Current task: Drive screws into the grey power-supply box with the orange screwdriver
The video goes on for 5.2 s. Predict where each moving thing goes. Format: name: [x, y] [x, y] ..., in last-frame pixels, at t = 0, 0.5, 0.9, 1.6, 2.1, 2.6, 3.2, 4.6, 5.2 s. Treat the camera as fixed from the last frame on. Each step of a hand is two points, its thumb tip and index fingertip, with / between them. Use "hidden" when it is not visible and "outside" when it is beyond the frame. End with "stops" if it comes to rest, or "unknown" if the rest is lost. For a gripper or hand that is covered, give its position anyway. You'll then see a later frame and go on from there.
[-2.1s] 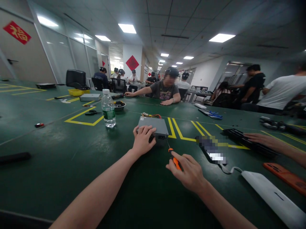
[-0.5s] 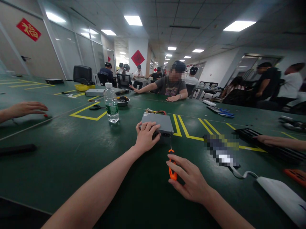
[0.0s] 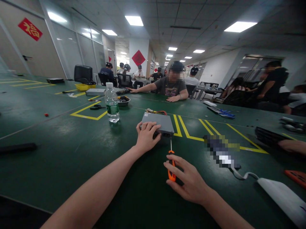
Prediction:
orange and black screwdriver: [171, 159] [176, 160] [179, 161] [174, 160] [172, 160] [172, 160] [166, 163] [163, 157] [162, 158]
right hand: [171, 182]/[167, 166] [176, 175]/[173, 168] [176, 169]/[175, 169] [175, 180]/[171, 167] [172, 181]/[171, 167] [169, 182]/[171, 169] [167, 184]/[162, 170] [163, 181]/[159, 163] [164, 180]/[159, 164]

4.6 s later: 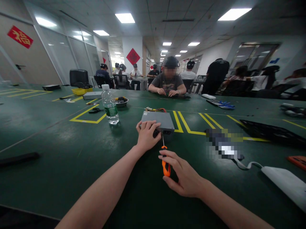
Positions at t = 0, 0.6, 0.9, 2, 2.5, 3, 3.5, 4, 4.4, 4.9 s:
orange and black screwdriver: [165, 156] [164, 156] [163, 157] [165, 156] [166, 156] [164, 156] [164, 156] [164, 157] [172, 158] [185, 158]
right hand: [167, 179]/[162, 161] [168, 178]/[162, 163] [163, 180]/[163, 167] [165, 177]/[165, 165] [168, 174]/[166, 164] [165, 178]/[163, 166] [165, 179]/[163, 165] [164, 177]/[165, 166] [177, 173]/[173, 168] [189, 169]/[185, 167]

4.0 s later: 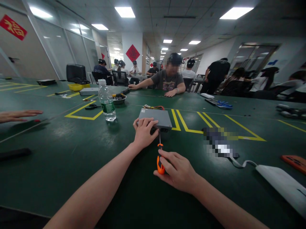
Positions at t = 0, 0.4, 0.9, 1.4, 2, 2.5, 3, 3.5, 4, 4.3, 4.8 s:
orange and black screwdriver: [160, 154] [169, 155] [182, 155] [180, 154] [180, 152] [176, 152] [176, 153] [175, 153] [173, 153] [176, 154] [177, 153]
right hand: [160, 174]/[161, 163] [173, 170]/[169, 165] [186, 166]/[181, 165] [182, 165]/[179, 161] [182, 165]/[178, 164] [177, 171]/[174, 165] [178, 175]/[177, 165] [178, 173]/[175, 165] [179, 174]/[174, 164] [182, 175]/[178, 163] [182, 170]/[178, 163]

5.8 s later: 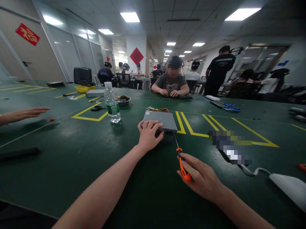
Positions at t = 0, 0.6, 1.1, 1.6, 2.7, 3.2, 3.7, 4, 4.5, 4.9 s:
orange and black screwdriver: [181, 158] [184, 159] [174, 157] [174, 156] [168, 156] stops
right hand: [184, 174]/[183, 167] [187, 168]/[182, 165] [177, 167]/[173, 166] [175, 164]/[171, 163] [172, 178]/[165, 164] [173, 180]/[165, 167] [172, 182]/[166, 165] [171, 181]/[167, 167] [170, 183]/[163, 167] [169, 182]/[163, 165]

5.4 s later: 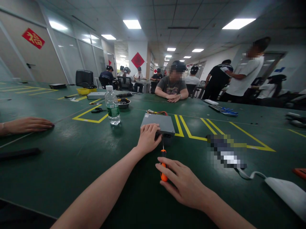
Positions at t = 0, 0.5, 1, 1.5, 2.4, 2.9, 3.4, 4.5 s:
orange and black screwdriver: [164, 160] [163, 159] [163, 159] [163, 158] [171, 158] [184, 160] [183, 160] [180, 161]
right hand: [165, 183]/[158, 169] [166, 182]/[160, 168] [165, 182]/[159, 168] [166, 180]/[160, 167] [170, 164]/[168, 159] [184, 163]/[181, 160] [184, 162]/[181, 159] [182, 166]/[178, 158]

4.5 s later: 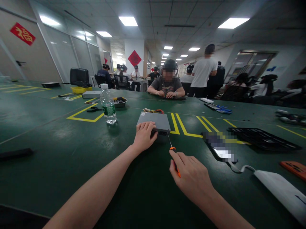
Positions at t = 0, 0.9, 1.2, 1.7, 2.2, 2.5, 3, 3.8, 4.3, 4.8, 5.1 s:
orange and black screwdriver: [175, 157] [170, 162] [175, 159] [175, 158] [174, 159] [174, 161] [173, 156] [168, 157] [164, 157] [166, 157] [167, 157]
left hand: [158, 134]/[158, 130] [158, 135]/[158, 130] [158, 135]/[158, 130] [158, 135]/[158, 131] [165, 142]/[169, 137] [176, 153]/[178, 151] [169, 145]/[176, 141] [155, 136]/[157, 128] stops
right hand: [176, 162]/[173, 155] [172, 163]/[168, 166] [178, 160]/[173, 162] [178, 160]/[173, 161] [176, 158]/[172, 159] [177, 157]/[173, 158] [175, 177]/[166, 170] [168, 179]/[163, 168] [167, 179]/[160, 167] [167, 179]/[161, 165] [167, 178]/[164, 165]

